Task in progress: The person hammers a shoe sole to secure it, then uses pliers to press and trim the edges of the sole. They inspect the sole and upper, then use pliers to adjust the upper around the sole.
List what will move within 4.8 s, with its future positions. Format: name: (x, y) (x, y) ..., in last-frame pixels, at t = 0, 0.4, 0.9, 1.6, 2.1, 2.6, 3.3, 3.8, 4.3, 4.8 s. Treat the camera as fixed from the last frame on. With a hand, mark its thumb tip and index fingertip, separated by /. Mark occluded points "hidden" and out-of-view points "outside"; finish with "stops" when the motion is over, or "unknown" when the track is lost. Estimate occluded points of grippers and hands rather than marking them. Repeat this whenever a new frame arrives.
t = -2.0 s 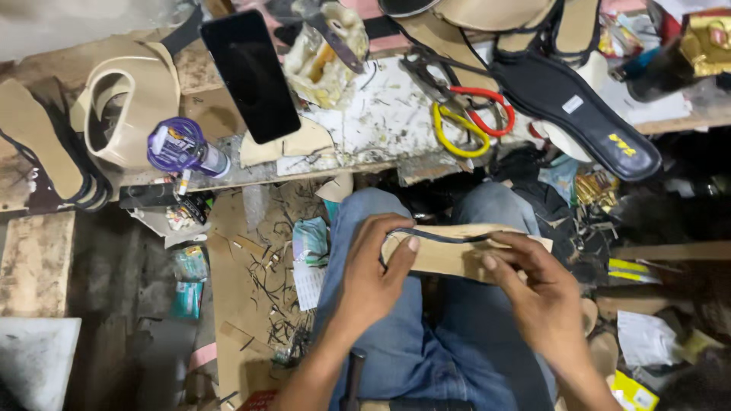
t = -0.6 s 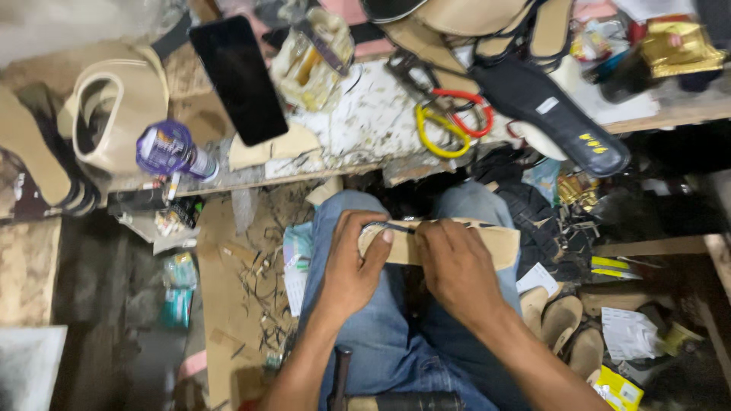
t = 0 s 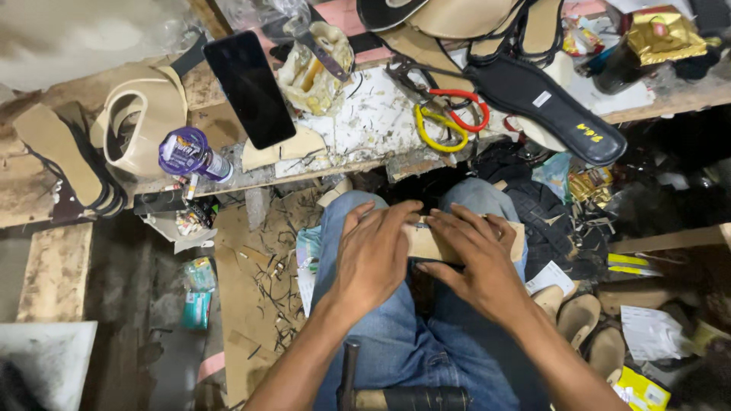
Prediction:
wooden shoe last with black-edged insole: (434, 241) (437, 236) (449, 241) (442, 245) (443, 246) (439, 246) (443, 246) (430, 235) (380, 225) (386, 240)
cobbler's hammer: (394, 397) (394, 397) (401, 365) (470, 258) (497, 261) (486, 273) (433, 354) outside stops
left hand: (401, 230)/(414, 203) (413, 231)/(413, 205) (413, 231)/(409, 211) (409, 236)/(405, 219) (396, 236)/(403, 201) (393, 235)/(396, 199) (424, 258)/(421, 217) (447, 248)/(489, 216) (302, 184)/(390, 167) (312, 208)/(386, 183)
right hand: (422, 273)/(430, 219) (408, 302)/(421, 256) (420, 381)/(410, 359) (476, 280)/(469, 242) (499, 286)/(500, 233) (471, 283)/(477, 234) (428, 379)/(421, 346) outside/(385, 393) (416, 342)/(443, 264) (415, 335)/(445, 270)

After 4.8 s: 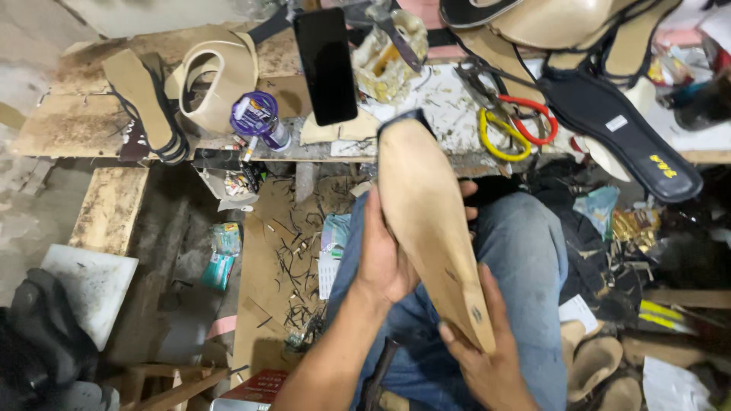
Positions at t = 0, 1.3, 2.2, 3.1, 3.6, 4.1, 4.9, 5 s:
wooden shoe last with black-edged insole: (434, 228) (392, 231) (397, 221) (398, 217) (397, 230) (511, 220) (441, 240) (441, 241)
left hand: (371, 181)/(449, 170) (362, 202)/(415, 196) (366, 206)/(422, 201) (369, 204)/(420, 197) (371, 199)/(422, 201) (505, 259)/(538, 203) (497, 282)/(513, 224) (499, 282)/(513, 213)
right hand: (443, 329)/(484, 272) (446, 84)/(442, 76) (438, 81)/(433, 73) (433, 93)/(430, 83) (474, 125)/(472, 122) (595, 225)/(593, 208) (531, 253)/(522, 252) (523, 252)/(519, 251)

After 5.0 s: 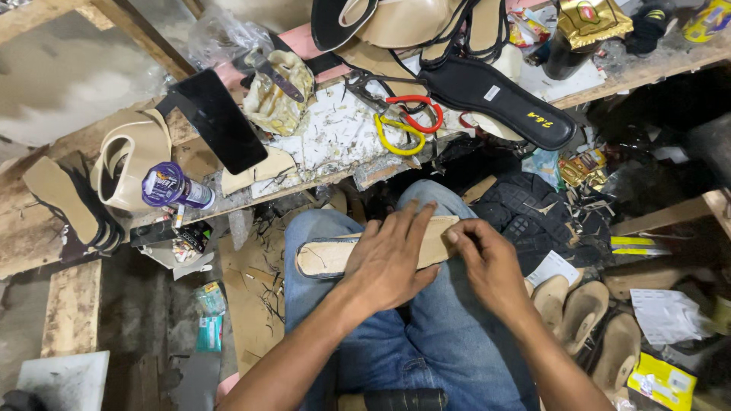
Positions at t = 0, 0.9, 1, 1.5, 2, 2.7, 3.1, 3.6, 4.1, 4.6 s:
wooden shoe last with black-edged insole: (375, 248) (370, 247) (374, 250) (374, 252) (375, 251) (375, 251) (371, 250) (368, 258) (309, 244) (367, 278)
cobbler's hammer: (385, 402) (385, 402) (385, 402) (392, 376) (491, 264) (505, 266) (459, 260) (361, 409) (388, 389) (388, 389)
left hand: (435, 270)/(426, 203) (430, 273)/(417, 210) (433, 268)/(418, 211) (432, 273)/(419, 214) (434, 273)/(420, 214) (434, 271)/(421, 213) (425, 279)/(419, 214) (415, 291)/(423, 219) (220, 227)/(312, 185) (304, 238)/(366, 212)
right hand: (453, 234)/(452, 234) (437, 250)/(442, 236) (421, 306)/(422, 294) (418, 405)/(410, 381) (501, 288)/(497, 248) (512, 289)/(500, 259) (465, 294)/(464, 266) outside outside/(372, 402) (400, 358)/(416, 289)

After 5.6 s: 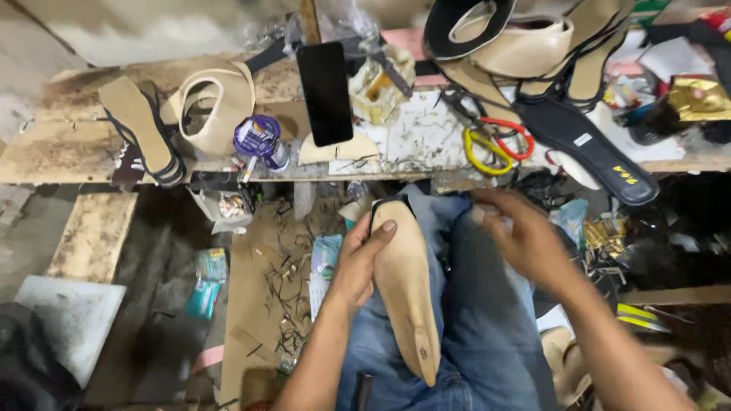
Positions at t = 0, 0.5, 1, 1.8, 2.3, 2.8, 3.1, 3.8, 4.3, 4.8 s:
wooden shoe last with black-edged insole: (405, 288) (387, 279) (387, 268) (405, 286) (403, 287) (409, 288) (393, 283) (380, 295) (401, 248) (488, 228)
scissors with red and yellow handles: (485, 135) (484, 133) (468, 237) (450, 279) (453, 287) (464, 284) (472, 279) (481, 288) (474, 300) (634, 240)
left hand: (392, 226)/(398, 212) (368, 228)/(368, 214) (369, 224)/(373, 212) (390, 238)/(399, 222) (392, 238)/(401, 226) (416, 254)/(427, 239) (422, 258)/(433, 241) (433, 280)/(435, 267) (390, 190)/(395, 175) (345, 186)/(389, 199)
right hand: (480, 221)/(482, 200) (491, 143)/(507, 126) (457, 268)/(451, 261) (443, 343)/(444, 250) (448, 301)/(454, 282) (453, 306)/(463, 253) (468, 315)/(467, 248) (474, 330)/(481, 275) (452, 327)/(443, 279) (624, 242)/(593, 216)

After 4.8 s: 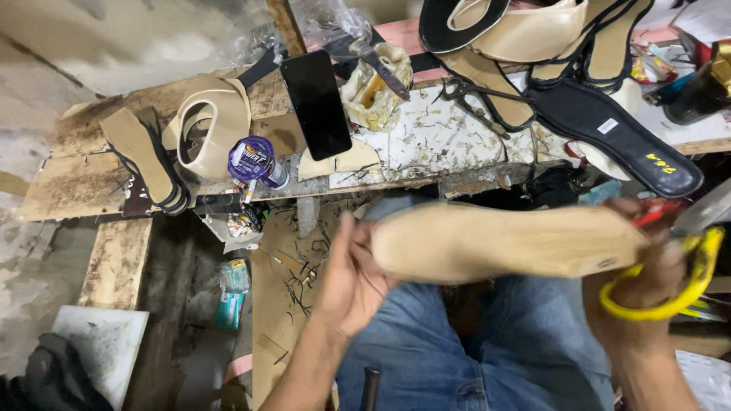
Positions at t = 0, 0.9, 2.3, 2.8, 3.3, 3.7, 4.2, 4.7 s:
wooden shoe last with black-edged insole: (503, 242) (280, 222) (314, 250) (328, 251) (370, 239) (412, 242) (456, 247) (537, 250)
scissors with red and yellow handles: (680, 249) (472, 298) (467, 304) (465, 305) (492, 197) (505, 126) stops
left hand: (342, 206)/(390, 216) (362, 255)/(361, 228) (396, 316)/(398, 282) (404, 323)/(406, 285) (419, 319)/(406, 264) (431, 318)/(412, 255) (340, 232)/(313, 180) (478, 167)/(486, 132)
right hand: (667, 253)/(628, 219) (463, 353)/(475, 271) (477, 327)/(473, 301) (465, 324)/(460, 305) (494, 224)/(509, 202) (488, 168)/(496, 122) (559, 283)/(528, 210) (525, 394)/(507, 306)

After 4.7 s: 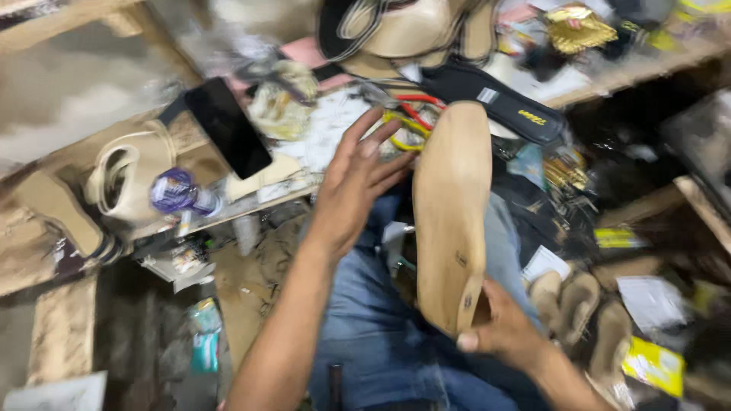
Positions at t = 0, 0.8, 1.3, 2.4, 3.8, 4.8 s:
wooden shoe last with black-edged insole: (453, 215) outside hidden hidden hidden hidden
beige shoe upper with black lining: (352, 26) (352, 26) (352, 26) (352, 26) (431, 54) (486, 167)
left hand: (370, 150)/(376, 120) (283, 240)/(296, 226) (319, 234)/(325, 223) (361, 275)/(350, 233) (336, 243)/(285, 208) (373, 140)/(393, 115)
right hand: (465, 343)/(445, 273) outside unknown

